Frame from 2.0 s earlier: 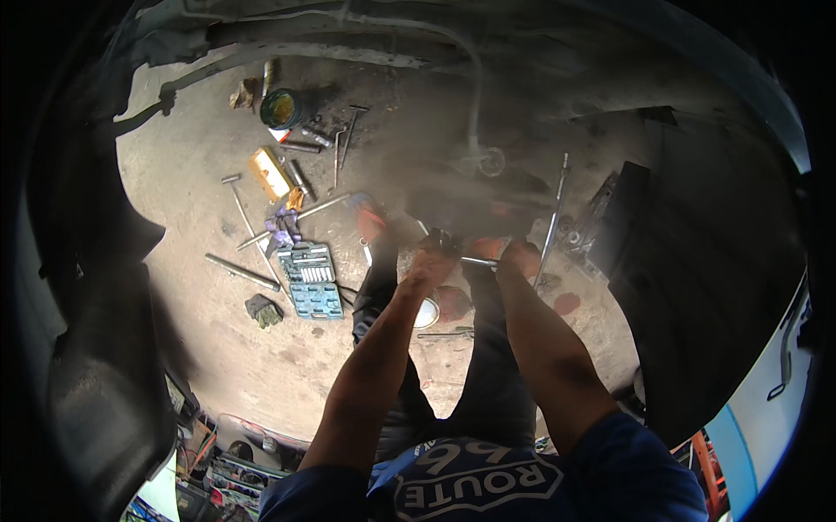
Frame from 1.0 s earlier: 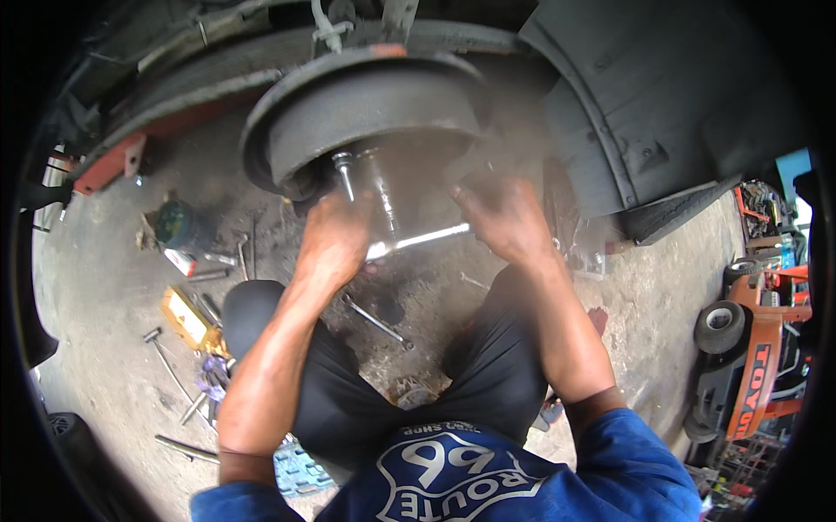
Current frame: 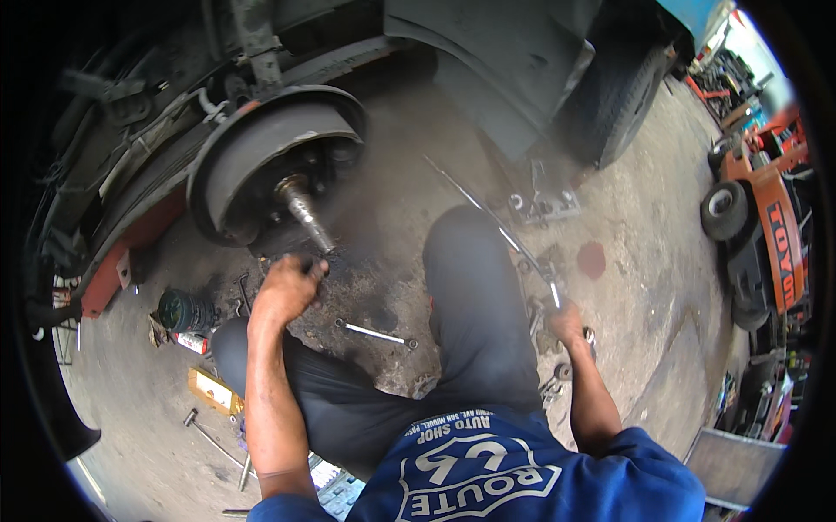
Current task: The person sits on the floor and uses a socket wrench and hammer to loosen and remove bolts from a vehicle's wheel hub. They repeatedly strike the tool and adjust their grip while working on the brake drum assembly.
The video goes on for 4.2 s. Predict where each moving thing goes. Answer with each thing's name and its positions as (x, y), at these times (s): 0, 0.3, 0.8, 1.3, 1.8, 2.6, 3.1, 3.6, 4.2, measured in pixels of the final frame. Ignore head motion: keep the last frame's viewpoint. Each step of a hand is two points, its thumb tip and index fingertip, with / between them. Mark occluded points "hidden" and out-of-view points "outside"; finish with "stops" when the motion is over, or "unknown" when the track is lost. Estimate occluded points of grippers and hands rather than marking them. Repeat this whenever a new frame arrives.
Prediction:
short chrome socket wrench: (556, 298) (507, 330) hidden hidden hidden hidden hidden (513, 352) (513, 352)
chrome socket with extension: (311, 268) (312, 307) (338, 299) (325, 302) (333, 294) (339, 292) (332, 292) (308, 313) (296, 318)
left hand: (325, 263)/(316, 272) (328, 313)/(316, 306) (351, 305)/(339, 294) (336, 309)/(326, 297) (340, 302)/(340, 288) (350, 299)/(343, 282) (345, 301)/(338, 285) (327, 319)/(319, 306) (312, 324)/(307, 314)
right hand: (546, 304)/(548, 302) (499, 357)/(500, 353) (367, 169)/(370, 174) (310, 183)/(303, 199) (311, 187)/(303, 207) (316, 186)/(309, 203) (347, 191)/(365, 189) (513, 253)/(517, 249) (546, 289)/(552, 288)

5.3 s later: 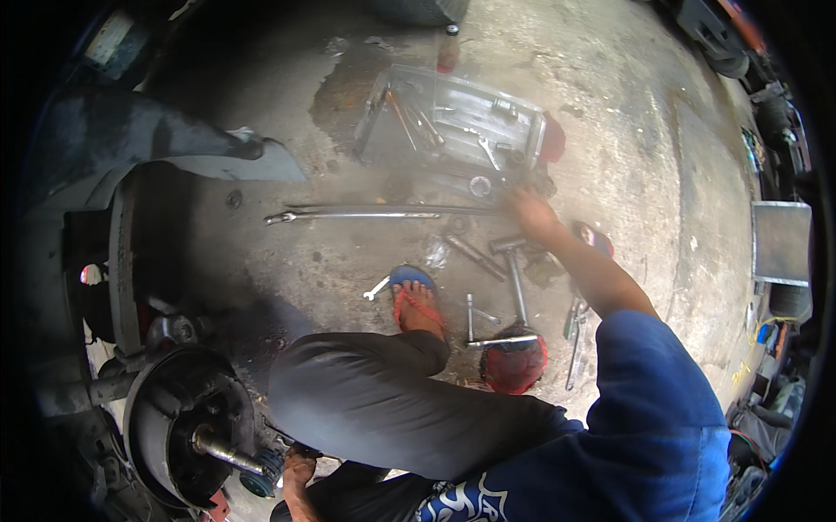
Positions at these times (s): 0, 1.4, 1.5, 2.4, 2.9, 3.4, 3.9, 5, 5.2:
long chrome breaker bar: (372, 215) (372, 215) (372, 215) (372, 215) (372, 215) (372, 215) (356, 229) (228, 308) (187, 295)
chrome socket with extension: hidden hidden hidden (300, 445) (307, 440) (312, 460) (317, 459) (40, 353) hidden
metal tray of tools: (451, 133) (510, 165) stops
left hand: (315, 453)/(312, 447) (301, 451)/(302, 452) (302, 452)/(303, 454) (310, 441)/(307, 430) (319, 436)/(311, 427) (323, 455)/(313, 445) (327, 454)/(317, 445) (48, 336)/(101, 271) (90, 285)/(104, 260)
right hand: (519, 212)/(506, 201) (469, 182)/(472, 167) (453, 185)/(453, 169) (511, 301)/(515, 273) (510, 282)/(523, 278) (455, 239)/(447, 224) (403, 221)/(404, 215) (501, 270)/(509, 248) (518, 303)/(523, 297)

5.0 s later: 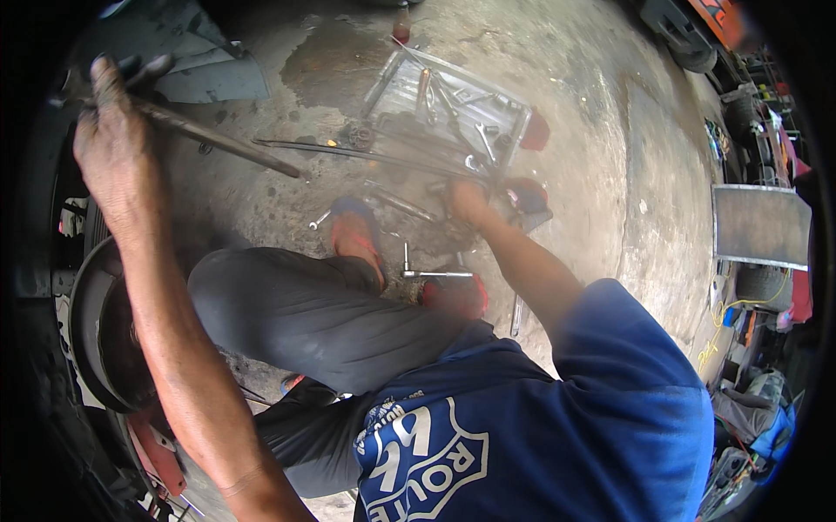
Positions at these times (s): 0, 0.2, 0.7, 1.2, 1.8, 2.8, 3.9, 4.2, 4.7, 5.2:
long chrome breaker bar: (196, 132) (169, 134) (266, 195) (231, 179) (216, 184) (212, 187) (219, 203) (207, 198) (219, 183) (234, 171)
chrome socket with extension: (76, 98) (67, 95) (238, 155) (204, 103) (202, 93) (201, 106) (217, 147) (226, 155) (243, 137) (264, 119)
left hand: (108, 63)/(133, 80) (128, 78)/(121, 102) (260, 154)/(250, 136) (252, 144)/(222, 126) (225, 136)/(219, 140) (219, 136)/(211, 141) (228, 150)/(217, 154) (243, 153)/(231, 165) (258, 140)/(245, 154) (276, 129)/(259, 136)
right hand: (436, 203)/(445, 186) (455, 240)/(461, 237) (219, 122)/(221, 99) (176, 55)/(172, 92) (191, 30)/(194, 47) (262, 76)/(259, 68) (310, 178)/(317, 162) (331, 214)/(339, 201) (290, 190)/(297, 180) (341, 209)/(348, 198)

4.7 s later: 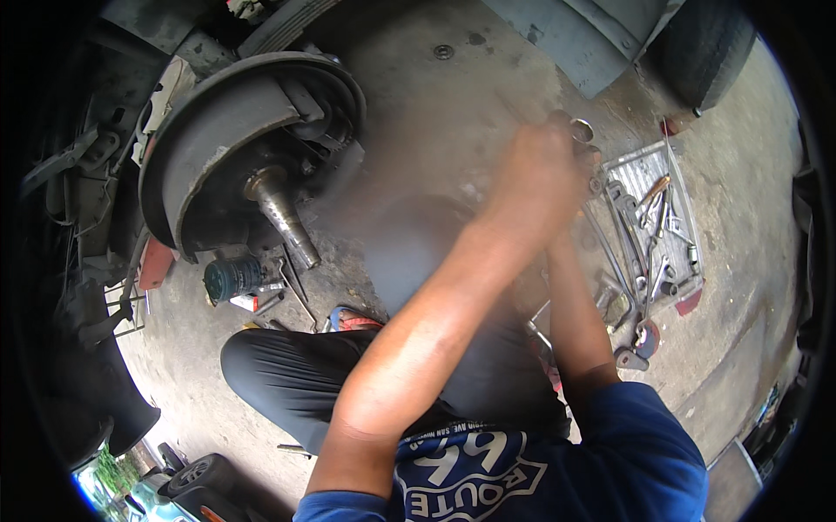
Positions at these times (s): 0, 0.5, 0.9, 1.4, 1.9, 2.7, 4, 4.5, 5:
long chrome breaker bar: (555, 170) (577, 168) (582, 173) (581, 152) (650, 182) (336, 83) (478, 105) (445, 218) (477, 126)
chrome socket with extension: (579, 132) (604, 137) (609, 140) (603, 113) (483, 146) (343, 160) (330, 170) (324, 169) (333, 167)
left hand: (594, 155)/(560, 144) (608, 160)/(582, 141) (617, 164)/(592, 141) (610, 126)/(565, 84) (493, 137)/(492, 136) (324, 173)/(341, 150) (320, 173)/(335, 169) (330, 169)/(344, 173) (324, 175)/(343, 169)
right hand: (519, 180)/(527, 175) (520, 218)/(530, 212) (526, 237)/(534, 230) (535, 203)/(547, 184) (753, 182)/(758, 154) (219, 47)/(208, 55) (578, 63)/(582, 59) (521, 204)/(525, 199) (599, 94)/(589, 58)

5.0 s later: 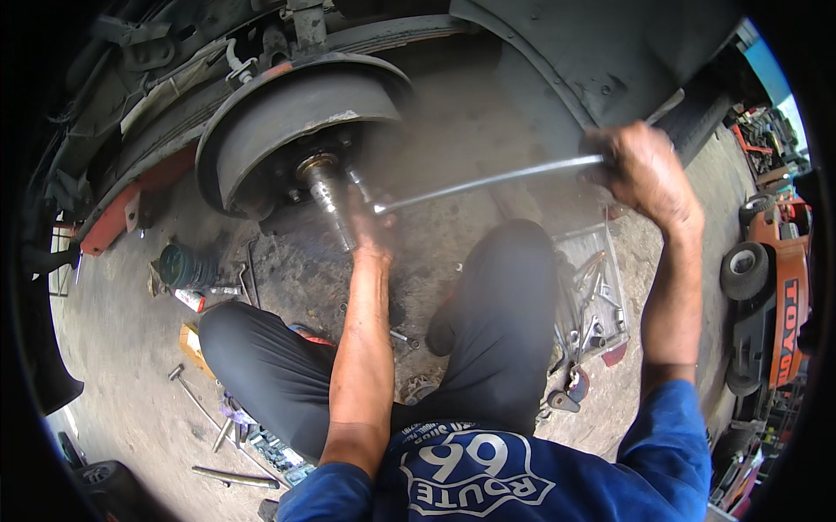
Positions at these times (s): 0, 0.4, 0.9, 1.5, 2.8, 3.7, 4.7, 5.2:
long chrome breaker bar: (503, 179) (355, 154) (493, 169) (445, 229) (411, 99) (480, 158) (445, 208) (480, 143)
left hand: (347, 186)/(363, 186) (340, 183)/(351, 175) (343, 180)/(358, 179) (362, 184)/(347, 186) (341, 182)/(354, 177) (349, 179)/(359, 178) (358, 183)/(357, 193) (341, 180)/(356, 177)
right hand: (589, 173)/(589, 152) (519, 37)/(455, 17) (559, 138)/(567, 140) (487, 233)/(493, 233) (511, 16)/outside (556, 136)/(567, 131) (490, 212)/(493, 209) (588, 99)/(586, 90)

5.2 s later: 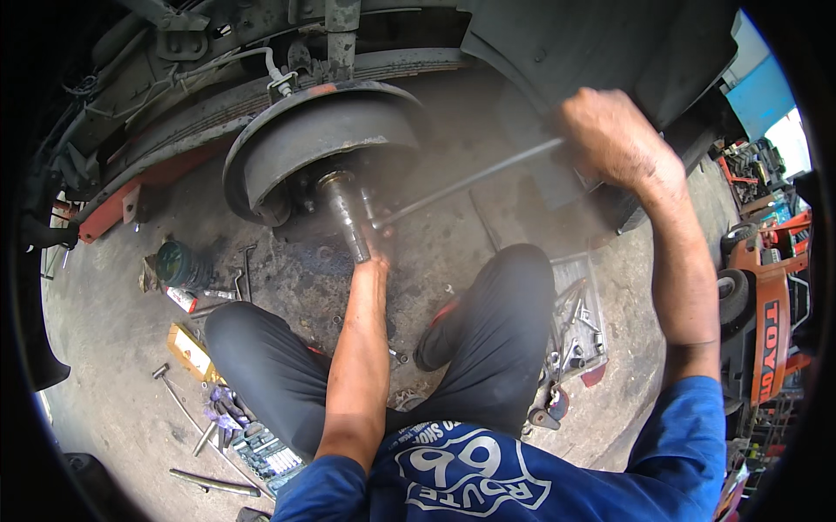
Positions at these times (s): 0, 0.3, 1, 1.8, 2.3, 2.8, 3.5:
long chrome breaker bar: (483, 174) (487, 165) (456, 224) (478, 220) (476, 229) (488, 222) (487, 210)
left hand: (350, 196)/(364, 195) (356, 193)/(369, 192) (378, 201)/(371, 209) (373, 195)/(373, 201) (382, 187)/(365, 191) (390, 179)/(383, 186) (392, 182)/(386, 192)
right hand: (580, 142)/(578, 134) (574, 140)/(590, 126) (511, 218)/(507, 217) (534, 221)/(544, 216) (523, 239)/(534, 236) (556, 236)/(561, 234) (555, 209)/(565, 203)

